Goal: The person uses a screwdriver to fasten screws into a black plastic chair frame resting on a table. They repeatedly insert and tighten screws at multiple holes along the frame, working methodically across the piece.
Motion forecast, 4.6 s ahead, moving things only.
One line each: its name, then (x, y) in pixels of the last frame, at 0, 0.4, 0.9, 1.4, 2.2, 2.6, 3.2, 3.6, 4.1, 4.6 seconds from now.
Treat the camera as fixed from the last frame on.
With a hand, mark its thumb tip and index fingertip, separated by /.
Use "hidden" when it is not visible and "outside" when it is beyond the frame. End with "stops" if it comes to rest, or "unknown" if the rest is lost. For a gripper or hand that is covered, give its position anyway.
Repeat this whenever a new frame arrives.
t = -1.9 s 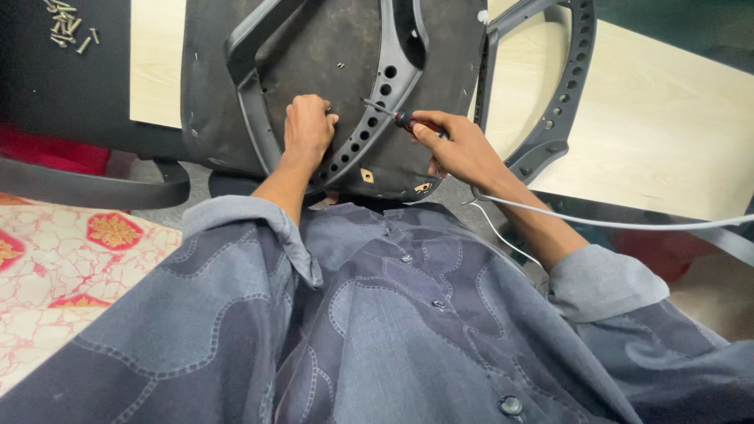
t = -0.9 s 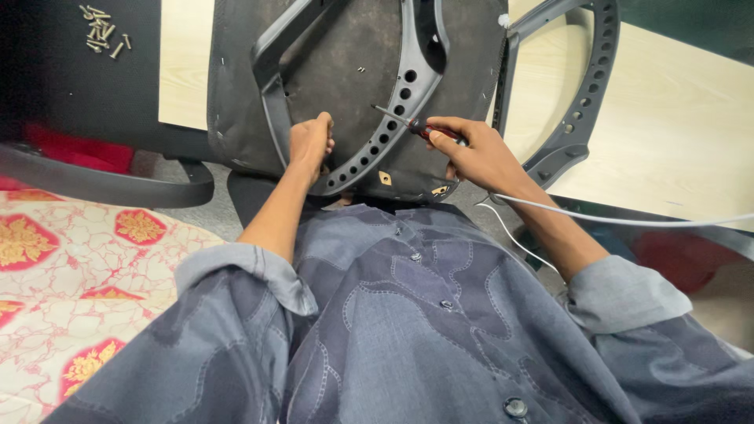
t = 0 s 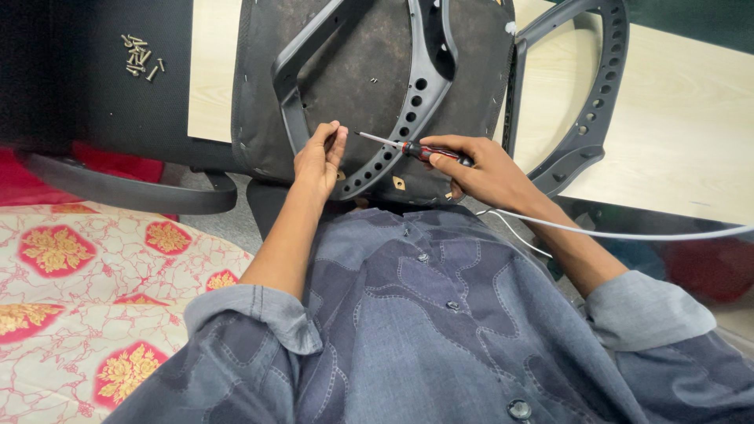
red and black screwdriver: (415, 150) (415, 148) (414, 148) (415, 148) (417, 147) (434, 136) (450, 136) (448, 139) (450, 142) (426, 140)
black plastic armrest frame with holes: (429, 84) (429, 84) (429, 84) (429, 84) (429, 84) (413, 77) (416, 100) (419, 137) (409, 144) (410, 142)
small dark screw: hidden (340, 131) (349, 131) (352, 133) (354, 123) (377, 110) (401, 117) (396, 124) (405, 135) (384, 138)
left hand: (334, 123)/(333, 128) (336, 126)/(336, 132) (340, 129)/(348, 130) (344, 131)/(353, 131) (353, 134)/(361, 129) (388, 166)/(365, 134) (375, 183)/(364, 155) (361, 202)/(359, 174) (386, 161)/(373, 145) (390, 145)/(389, 133)
right hand: (434, 160)/(423, 143) (433, 158)/(422, 142) (433, 156)/(420, 140) (436, 164)/(425, 144) (437, 169)/(429, 141) (450, 155)/(446, 131) (464, 153)/(459, 130) (464, 153)/(459, 135) (464, 156)/(465, 138) (436, 150)/(435, 131)

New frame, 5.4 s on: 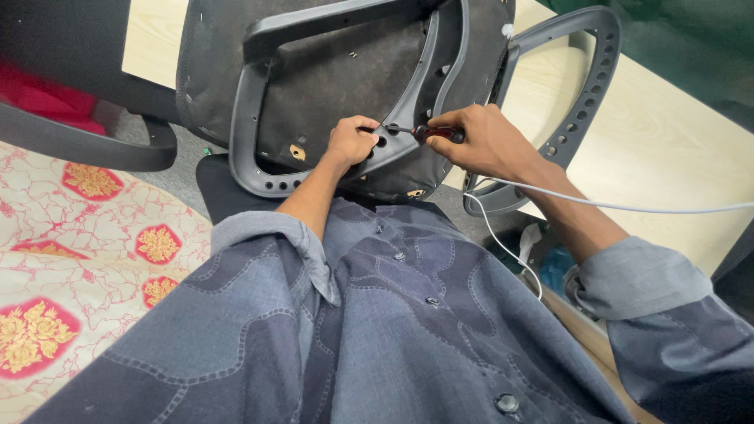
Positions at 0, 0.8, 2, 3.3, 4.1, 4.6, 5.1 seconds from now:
small dark screw: (383, 126) (384, 125) (383, 124) (367, 124) (382, 124) stops
left hand: (375, 138)/(377, 126) (376, 140)/(378, 126) (378, 133)/(378, 113) (380, 130)/(381, 119) (378, 135)/(370, 108) (384, 137)/(376, 118) (383, 138)/(377, 119)
right hand: (434, 141)/(432, 124) (438, 132)/(434, 117) (437, 133)/(433, 117) (438, 136)/(427, 115) (437, 115)/(434, 121) (430, 111)/(432, 121) (431, 109)/(433, 120)

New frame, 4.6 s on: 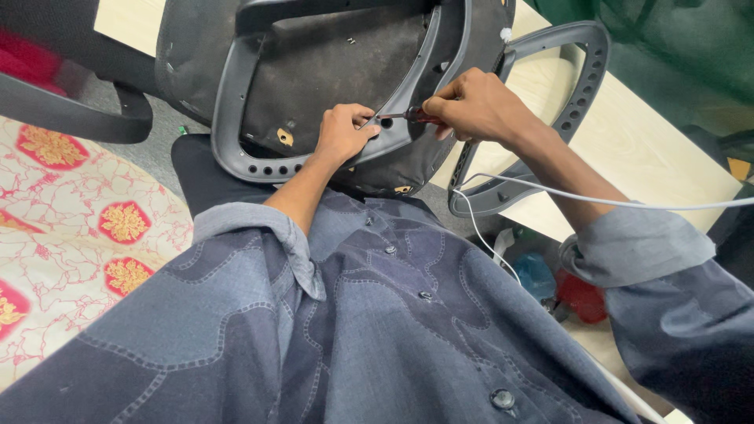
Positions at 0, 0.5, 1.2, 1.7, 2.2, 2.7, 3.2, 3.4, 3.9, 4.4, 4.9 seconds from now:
red and black screwdriver: (415, 114) (417, 114) (410, 107) (409, 108) (408, 106) (402, 103) (397, 88) (396, 91) (403, 103) stops
right hand: (430, 104)/(429, 115) (430, 102)/(430, 114) (415, 97)/(422, 99) (419, 94)/(432, 100) (429, 114)/(413, 95) (410, 93)/(421, 97) (388, 93)/(400, 69) (379, 76)/(396, 74) (412, 107)/(409, 92) (403, 107)/(429, 104) (407, 106)/(415, 111)

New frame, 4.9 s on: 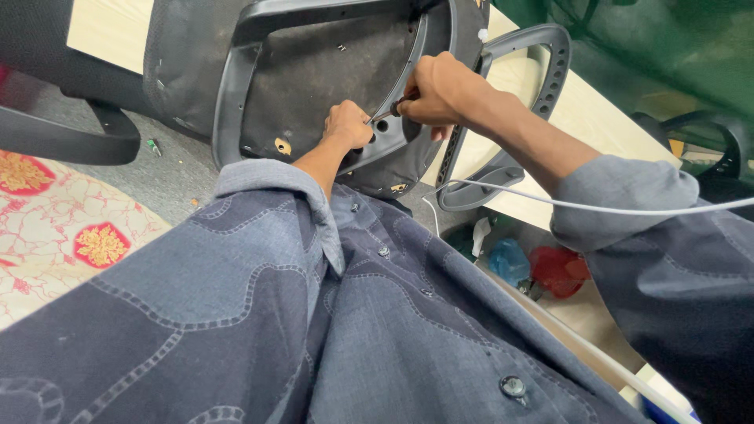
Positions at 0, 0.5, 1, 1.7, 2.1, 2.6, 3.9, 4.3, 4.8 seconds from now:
right hand: (407, 104)/(413, 110) (426, 112)/(417, 95) (406, 105)/(428, 126) (419, 121)/(417, 123) (398, 117)/(427, 128) (409, 120)/(413, 119) (403, 110)/(419, 130) (388, 121)/(413, 97) (402, 108)/(413, 123)

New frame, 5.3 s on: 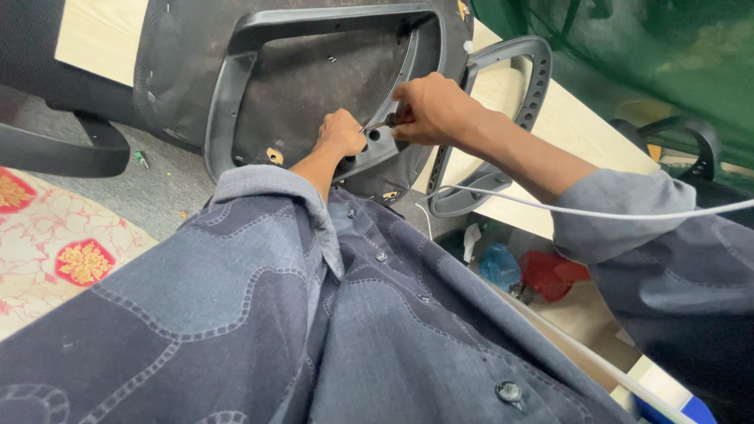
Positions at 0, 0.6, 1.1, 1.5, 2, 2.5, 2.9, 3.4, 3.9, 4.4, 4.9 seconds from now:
black plastic armrest frame with holes: (381, 144) (376, 152) stops
left hand: (358, 139)/(358, 129) (349, 145)/(357, 138) (353, 158)/(356, 141) (346, 156)/(353, 146) stops
right hand: (397, 130)/(398, 98) (382, 114)/(398, 132) (389, 124)/(396, 115) (396, 123)/(395, 119) (397, 124)/(410, 125) (396, 129)/(395, 127) (387, 123)/(418, 137) (404, 130)/(403, 136) (411, 131)/(389, 109) (403, 120)/(413, 130) (407, 127)/(399, 125)

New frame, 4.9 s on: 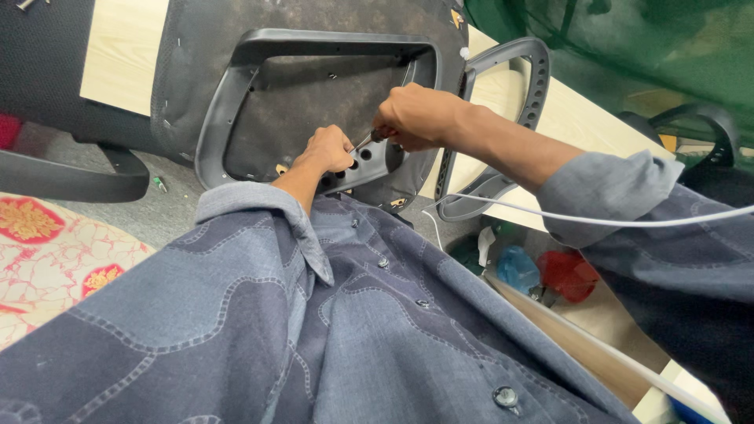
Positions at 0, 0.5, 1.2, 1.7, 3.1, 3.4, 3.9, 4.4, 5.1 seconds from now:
right hand: (397, 136)/(390, 134) (386, 139)/(399, 139) (380, 142)/(396, 151) (402, 149)/(385, 142) (392, 150)/(392, 139) (396, 146)/(392, 142) (387, 149)/(407, 152) (391, 155)/(401, 155) (395, 147)/(388, 134)

